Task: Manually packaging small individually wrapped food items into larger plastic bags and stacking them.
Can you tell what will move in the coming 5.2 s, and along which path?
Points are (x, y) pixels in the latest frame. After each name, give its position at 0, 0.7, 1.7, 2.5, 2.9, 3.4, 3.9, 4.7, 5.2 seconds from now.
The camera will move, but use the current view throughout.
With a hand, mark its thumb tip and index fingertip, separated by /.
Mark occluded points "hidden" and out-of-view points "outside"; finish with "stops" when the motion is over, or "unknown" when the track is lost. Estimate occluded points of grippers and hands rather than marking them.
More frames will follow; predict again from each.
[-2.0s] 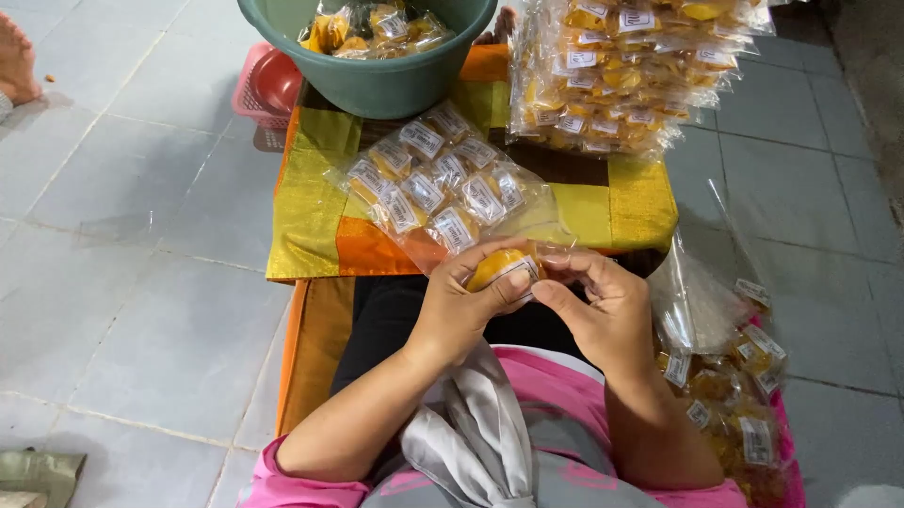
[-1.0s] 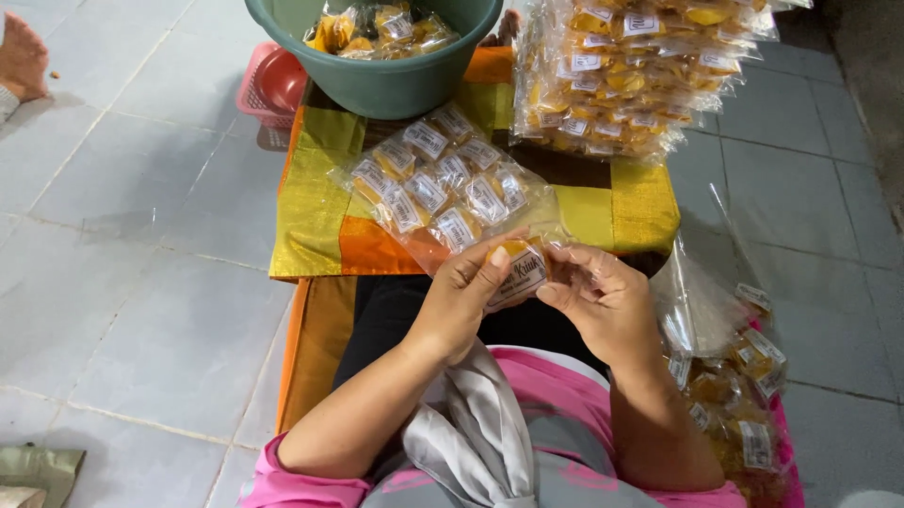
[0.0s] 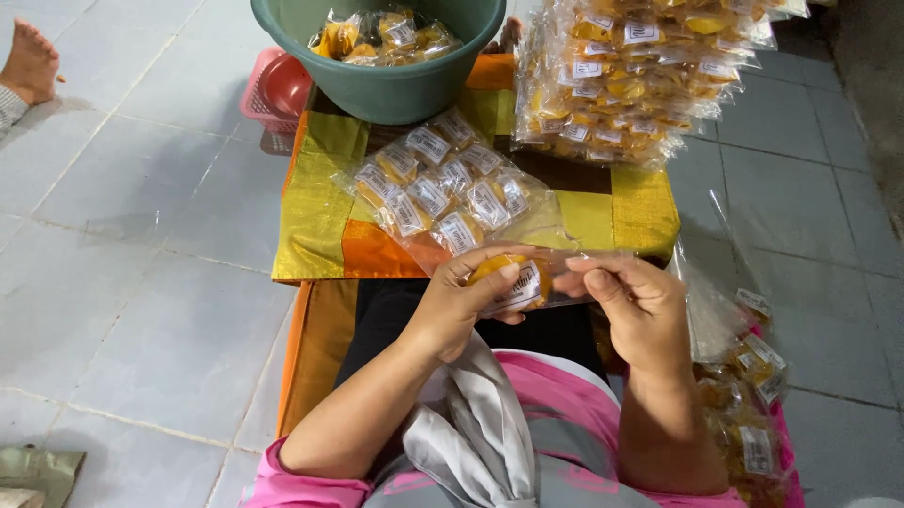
left hand: (516, 266)/(525, 245) (514, 283)/(521, 257) (515, 288)/(525, 258) (520, 296)/(524, 261) (518, 295)/(522, 260) (512, 287)/(517, 252) (521, 285)/(524, 249) (542, 303)/(532, 262) (526, 288)/(505, 260)
right hand: (584, 273)/(568, 266) (591, 265)/(603, 254) (626, 284)/(629, 228) (611, 306)/(576, 277) (603, 305)/(577, 281) (580, 309)/(551, 280) (562, 319)/(547, 284) (542, 306)/(560, 278) (561, 288)/(564, 261)

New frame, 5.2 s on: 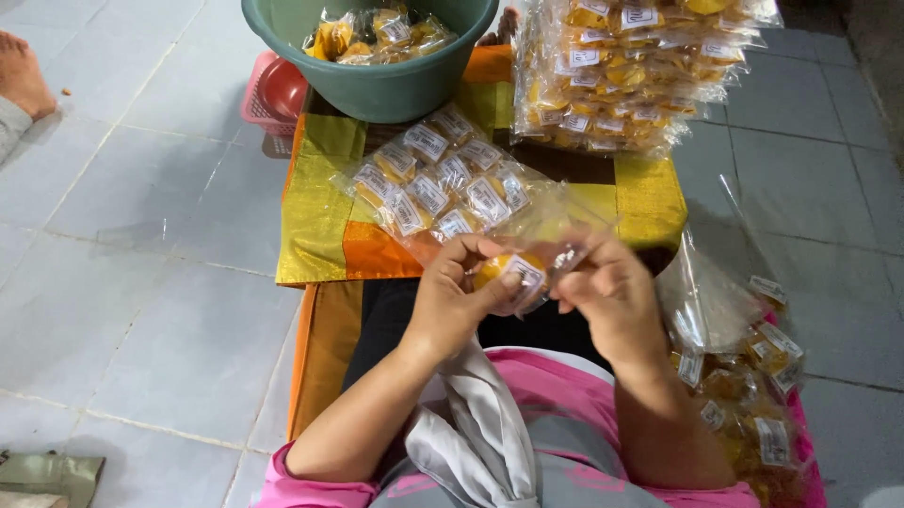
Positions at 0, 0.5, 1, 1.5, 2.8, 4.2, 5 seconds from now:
small wrapped yellow snack with white label: (514, 278) (514, 301) (521, 297) (539, 243) (548, 255) (515, 252) (414, 248)
left hand: (520, 277)/(499, 249) (508, 267)/(516, 269) (516, 275)/(520, 273) (529, 297)/(527, 281) (490, 257)/(496, 216) (388, 226)/(339, 205) (420, 247)/(414, 246)
right hand: (556, 275)/(558, 247) (556, 283)/(552, 273) (554, 286)/(556, 275) (562, 289)/(565, 284) (561, 275)/(562, 275) (526, 257)/(534, 248) (435, 251)/(426, 242)

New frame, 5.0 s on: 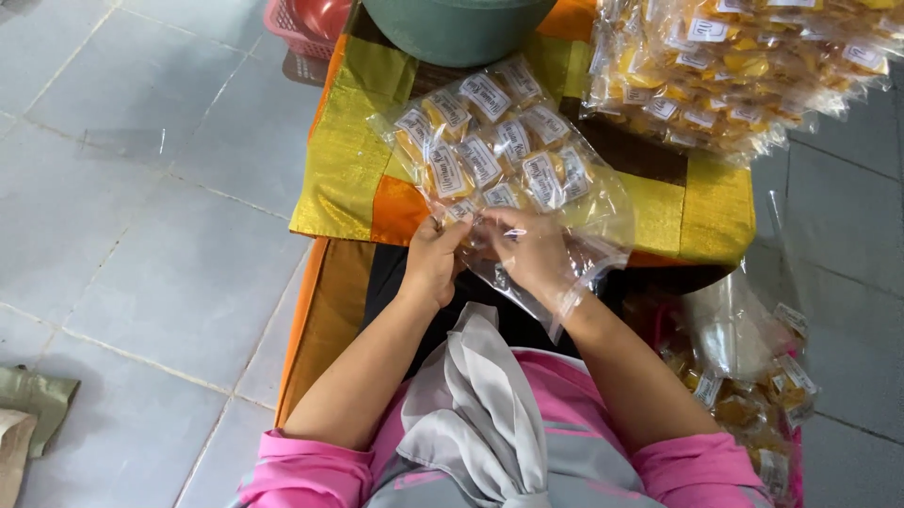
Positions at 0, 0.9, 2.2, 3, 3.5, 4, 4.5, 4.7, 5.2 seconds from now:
small wrapped yellow snack with white label: (463, 217) (467, 224) (458, 227) (447, 228) (436, 224) stops
large clear plastic bag of wrapped snacks: (504, 167) (497, 169) stops
left hand: (469, 217)/(459, 213) (468, 237)/(456, 228) (458, 235)/(442, 223) (446, 241)/(445, 222) (448, 245)/(435, 223) (435, 234)/(423, 217) (445, 258)/(429, 239) (443, 258)/(429, 237) (439, 258)/(417, 225)
right hand: (491, 226)/(482, 214) (512, 233)/(520, 176) (505, 223)/(522, 166) (641, 306)/(615, 296) (423, 185)/(421, 151) (542, 262)/(547, 201) (569, 260)/(589, 243) (541, 288)/(549, 254) (591, 251)/(609, 249)

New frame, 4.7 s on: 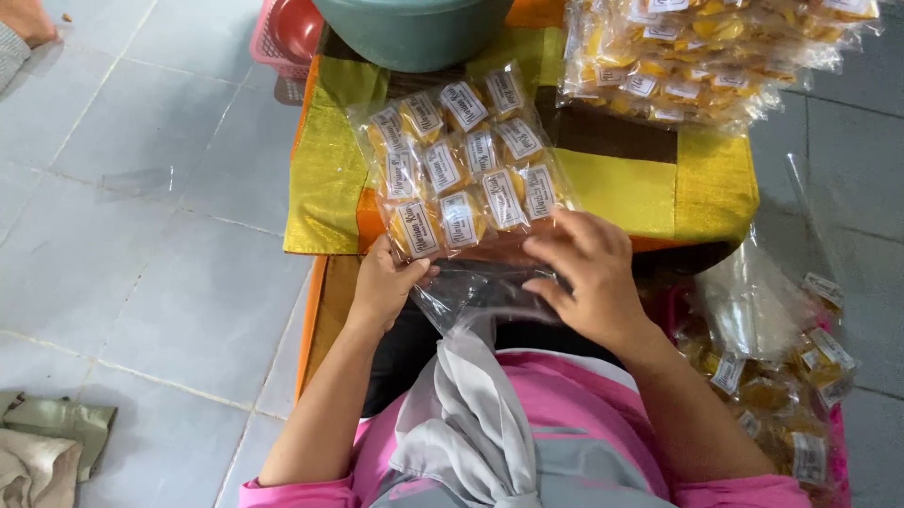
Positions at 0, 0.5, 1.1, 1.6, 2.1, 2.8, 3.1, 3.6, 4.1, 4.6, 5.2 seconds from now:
small wrapped yellow snack with white label: (414, 230) (413, 227) (407, 195) (407, 203) (408, 205) (407, 205) (408, 205) (409, 203) (410, 208) (405, 207) (403, 207)
left hand: (427, 260)/(413, 240) (423, 261)/(400, 230) (399, 234)/(378, 190) (395, 248)/(400, 240) (384, 255)/(360, 208) (391, 248)/(390, 238) (390, 248)/(395, 233) (391, 246)/(390, 230) (396, 228)/(377, 225) (382, 236)/(379, 238) (377, 215)/(375, 219)
right hand: (523, 282)/(528, 247) (577, 237)/(597, 233) (558, 257)/(550, 228) (548, 261)/(549, 252) (559, 265)/(570, 238) (573, 252)/(567, 236) (562, 248)/(560, 239) (562, 244)/(564, 241) (560, 239)/(575, 240) (583, 248)/(573, 249) (562, 225)/(566, 231)

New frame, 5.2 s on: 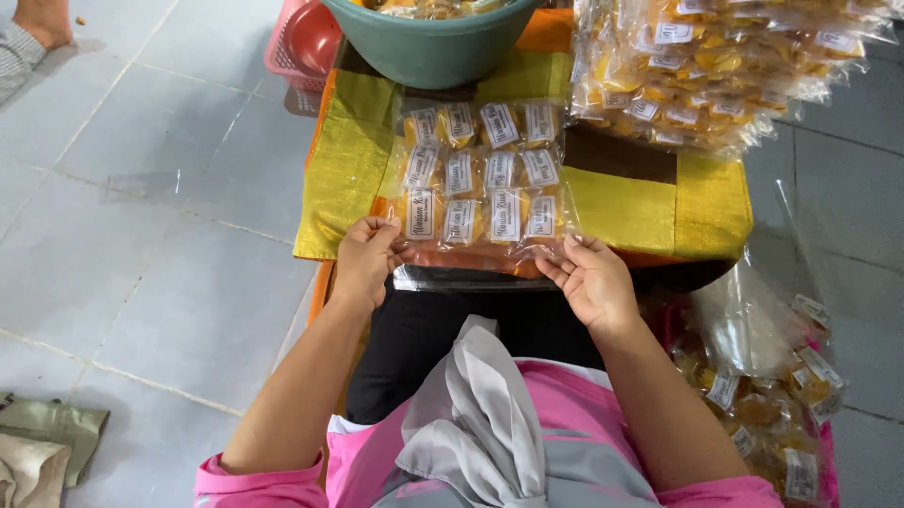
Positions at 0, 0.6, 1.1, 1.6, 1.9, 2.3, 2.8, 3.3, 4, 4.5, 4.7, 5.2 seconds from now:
small wrapped yellow snack with white label: (418, 213) (431, 259) (432, 283) (428, 301) (428, 312) (446, 318) (667, 27) outside outside stops
large clear plastic bag of wrapped snacks: (479, 179) (492, 212) (491, 233) (487, 249) (483, 258) (502, 266) outside outside outside outside stops
left hand: (392, 220)/(389, 224) (401, 263)/(393, 261) (416, 258)/(412, 253) (401, 246)/(411, 248) (404, 246)/(410, 244) (419, 250)/(423, 233) outside outside outside outside outside outside
right hand: (571, 235)/(575, 241) (592, 281)/(594, 287) (574, 274)/(566, 269) (559, 255)/(553, 254) (552, 258)/(551, 254) (568, 261)/(578, 245) outside outside outside outside outside outside

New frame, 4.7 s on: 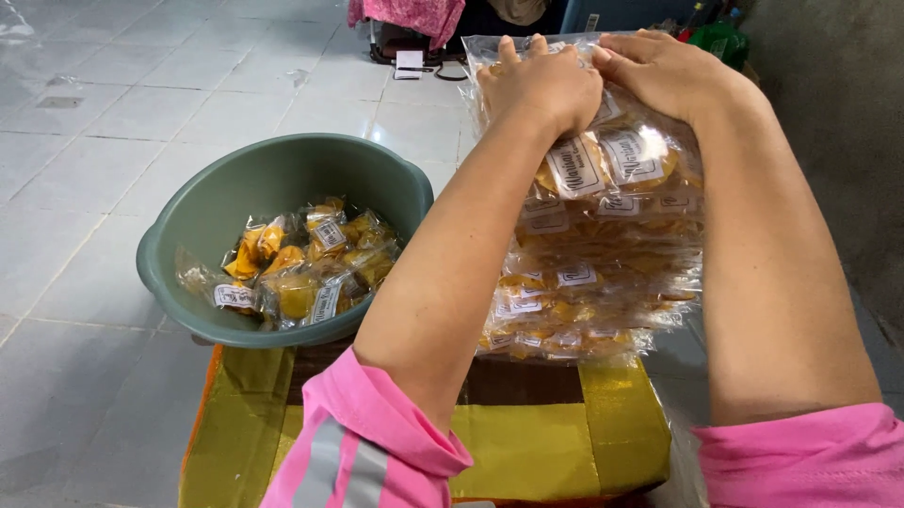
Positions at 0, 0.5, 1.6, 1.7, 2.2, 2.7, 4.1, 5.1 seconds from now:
large clear plastic bag of wrapped snacks: (600, 120) (598, 120) (593, 122) (593, 122) (592, 124) (592, 122) (625, 115) hidden
left hand: (587, 72)/(570, 54) (582, 75)/(568, 59) (578, 77)/(564, 62) (579, 76)/(563, 64) (578, 77)/(563, 64) (578, 78)/(563, 65) (561, 76)/(544, 28) (422, 449)/(406, 404)
right hand: (599, 51)/(608, 36) (591, 52)/(605, 40) (589, 57)/(601, 43) (587, 57)/(601, 43) (587, 58)/(600, 44) (589, 59)/(602, 43) (738, 51)/(737, 19) (687, 461)/(698, 453)

